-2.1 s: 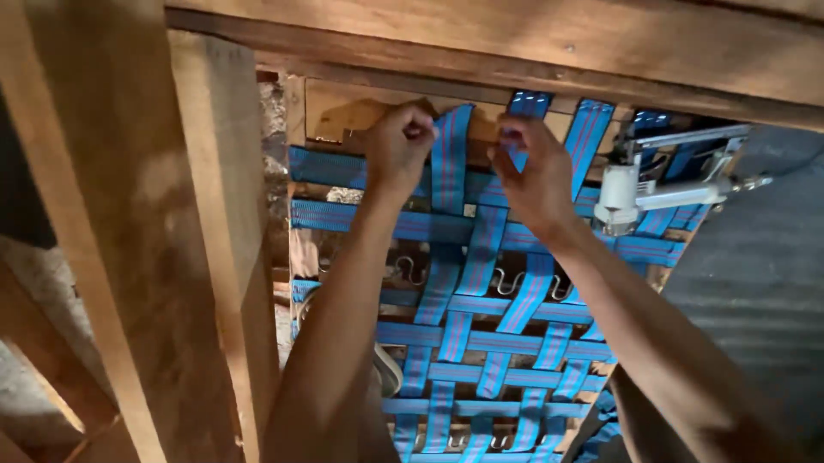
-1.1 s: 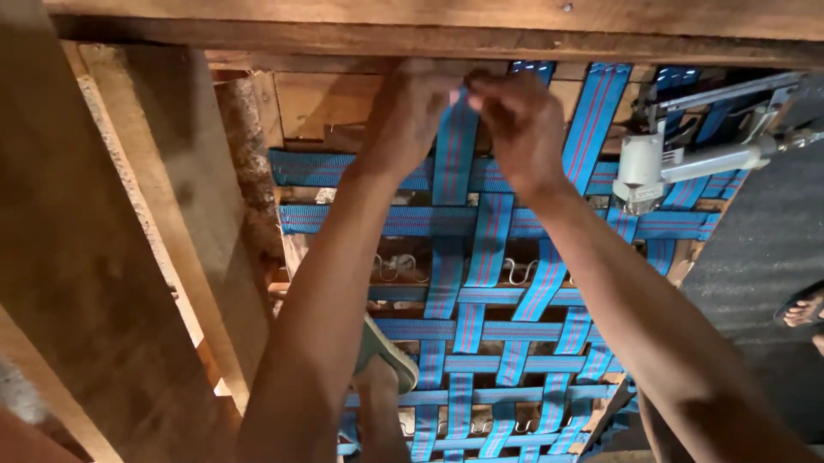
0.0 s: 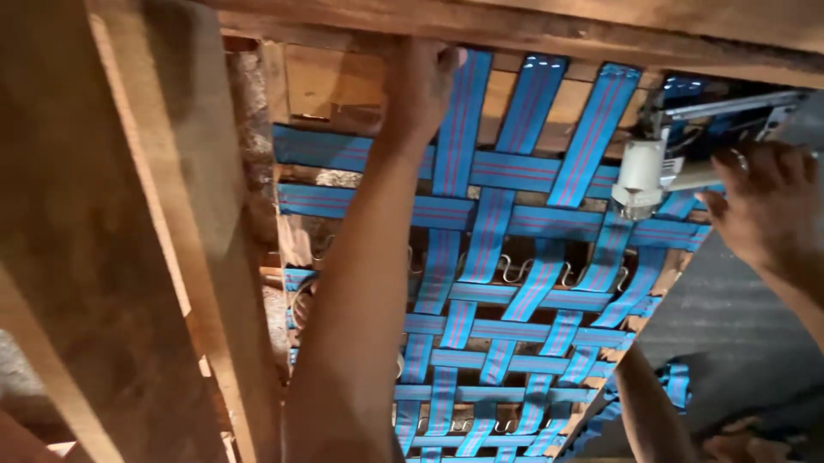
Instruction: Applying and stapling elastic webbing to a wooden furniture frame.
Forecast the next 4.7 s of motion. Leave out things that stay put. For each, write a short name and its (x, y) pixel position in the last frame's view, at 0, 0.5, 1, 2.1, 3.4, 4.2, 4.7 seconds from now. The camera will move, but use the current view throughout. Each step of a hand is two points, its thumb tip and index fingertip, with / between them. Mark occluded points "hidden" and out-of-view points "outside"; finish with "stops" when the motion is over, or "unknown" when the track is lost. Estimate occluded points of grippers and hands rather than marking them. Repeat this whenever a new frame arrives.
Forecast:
pneumatic staple gun: (682, 167) (646, 181) (519, 141) (493, 117) (470, 120) (655, 222) (624, 183)
blue elastic webbing strap: (456, 148) (468, 145) (478, 108) (487, 134) (445, 266) stops
left hand: (462, 49)/(452, 49) (469, 41)/(460, 25) (464, 45)/(444, 12) (445, 34)/(450, 21) (324, 187)/(303, 164) (325, 321)/(312, 313) (410, 413)/(386, 407)
right hand: (707, 193)/(724, 159) (632, 232)/(660, 197) (470, 166)/(483, 140) (440, 145)/(448, 131) (424, 142)/(432, 141) (667, 283)/(664, 208) (678, 213)/(655, 178)

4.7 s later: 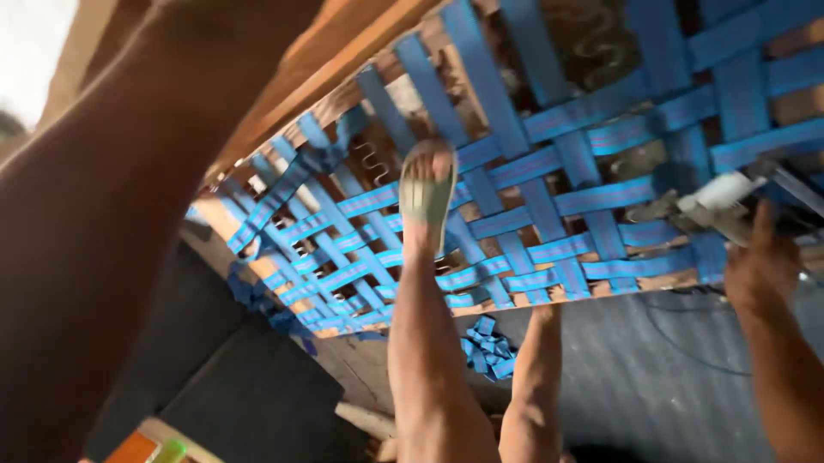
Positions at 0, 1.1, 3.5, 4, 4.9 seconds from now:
blue elastic webbing strap: (294, 177) (294, 177) (294, 177) (315, 182) (260, 204)
left hand: (442, 171)/(440, 147) (382, 268)/(381, 265) (234, 269)/(224, 266) (262, 234)/(244, 221) (225, 250)/(219, 240)
right hand: (730, 247)/(763, 210) (472, 296)/(477, 267) unknown

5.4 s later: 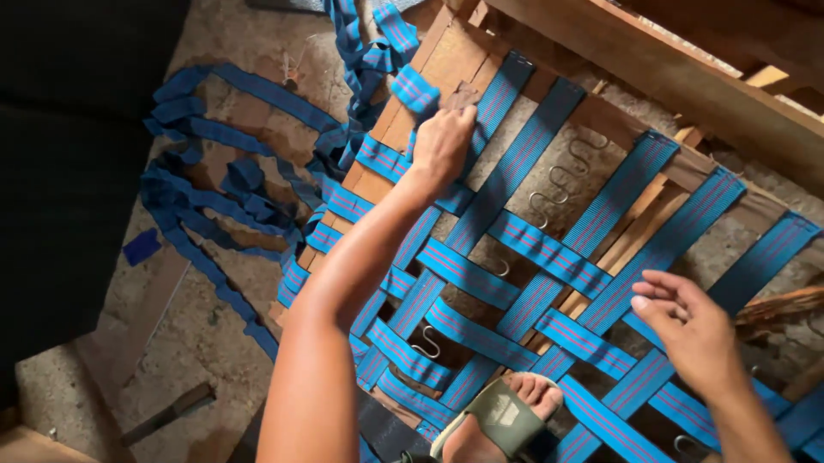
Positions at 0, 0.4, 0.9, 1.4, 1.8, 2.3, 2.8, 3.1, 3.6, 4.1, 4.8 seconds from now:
blue elastic webbing strap: (418, 100) (406, 129) (406, 124) (405, 142) (491, 171) (491, 180) (495, 178) (490, 172) (509, 174) (506, 165) (525, 169)
left hand: (462, 131)/(467, 118) (496, 138)/(477, 151) (501, 146)/(490, 162) (499, 136)/(481, 132) (598, 200)/(615, 169) (596, 183)/(600, 174) (586, 202)/(608, 177) (594, 195)/(612, 180) (696, 249)/(713, 237) (716, 256)/(722, 259) (807, 279)/outside
right hand: (641, 303)/(648, 277) (618, 299)/(623, 277) (531, 232)/(532, 209) (474, 208)/(473, 182) (614, 216)/(613, 199) (609, 247)/(611, 229) (601, 244)/(599, 228) (597, 243)/(597, 228) (711, 290)/(713, 277) (729, 306)/(738, 291) (790, 320)/(798, 323)

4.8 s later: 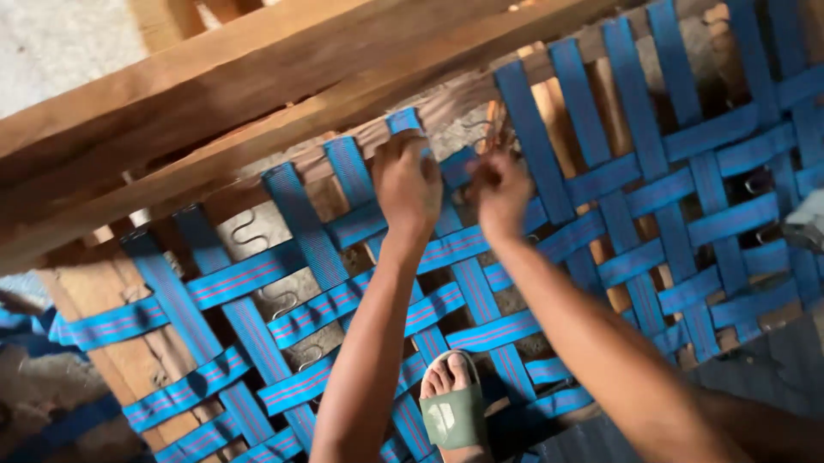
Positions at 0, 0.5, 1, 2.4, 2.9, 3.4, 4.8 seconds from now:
blue elastic webbing strap: (257, 270) (375, 213) (370, 215) (538, 142) (492, 165) (525, 148) (762, 53)
left hand: (428, 159)/(425, 140) (552, 116)/(553, 114) (557, 117)/(557, 118) (598, 96)/(592, 88) (565, 99)/(564, 91) (636, 68)/(628, 75) (823, 23)/(817, 11)
right hand: (476, 166)/(480, 163) (596, 131)/(605, 116) (585, 123)/(579, 124) unknown

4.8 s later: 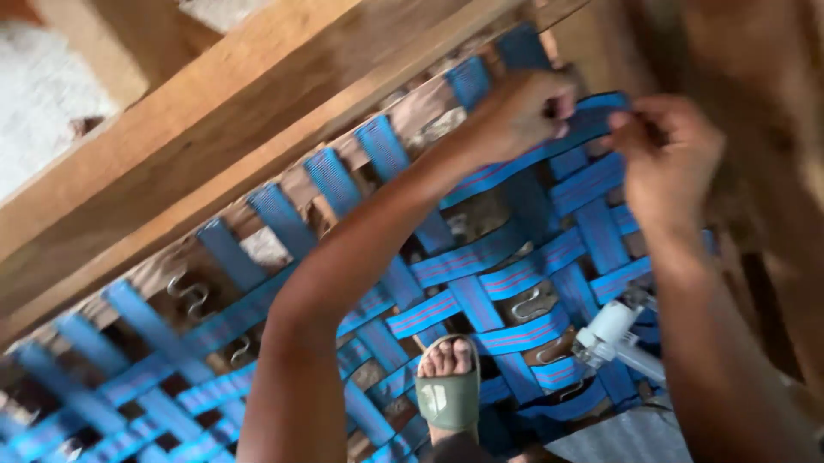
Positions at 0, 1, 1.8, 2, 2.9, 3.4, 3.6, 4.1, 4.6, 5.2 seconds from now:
blue elastic webbing strap: (496, 174) (359, 229) (496, 186) (502, 178) (493, 173) (398, 224) (404, 216) (392, 209) (494, 149) (491, 157)
left hand: (566, 132)/(559, 116) (527, 135)/(532, 131) (541, 120)/(538, 108) (543, 119)/(543, 105) (495, 127)/(495, 114) (393, 233)/(377, 203) (397, 222)/(388, 191) (390, 209)/(385, 184) (486, 138)/(484, 122) (580, 107)/(609, 88)
right hand: (620, 120)/(631, 116) (543, 149)/(548, 148) (549, 141)/(554, 126) (548, 141)/(563, 126) (592, 100)/(608, 90) (586, 81)/(604, 70) (586, 82)/(601, 74) (616, 76)/(629, 75) (612, 99)/(631, 94) (605, 116)/(626, 107)

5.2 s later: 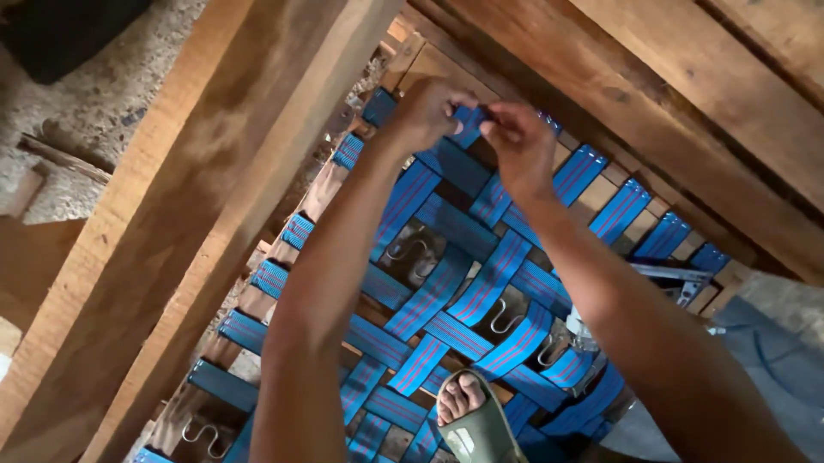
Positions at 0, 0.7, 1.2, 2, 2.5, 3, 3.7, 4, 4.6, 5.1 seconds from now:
pneumatic staple gun: (631, 302) (631, 302) (631, 302) (619, 311) (552, 152) (529, 126) (533, 119) (538, 113) (526, 112) (530, 104)
blue elastic webbing strap: (406, 203) (407, 203) (469, 129) (476, 122) (483, 115) (325, 312) (326, 313) (325, 313) (328, 313) (315, 325)
left hand: (458, 130)/(473, 104) (479, 102)/(487, 93) (492, 85)/(488, 81) (495, 84)/(489, 80) (489, 73)/(490, 74) (484, 59)/(479, 51) (488, 71)/(482, 65) (482, 62)/(480, 56) (482, 60)/(484, 58) (401, 117)/(404, 104)
right hand: (482, 128)/(494, 114) (489, 115)/(492, 108) (507, 89)/(521, 88) (647, 341)/(640, 315) (521, 166)/(522, 166) (479, 138)/(484, 136) (479, 130)/(475, 136) (484, 129)/(483, 137) (474, 127)/(471, 132) (477, 120)/(472, 126)

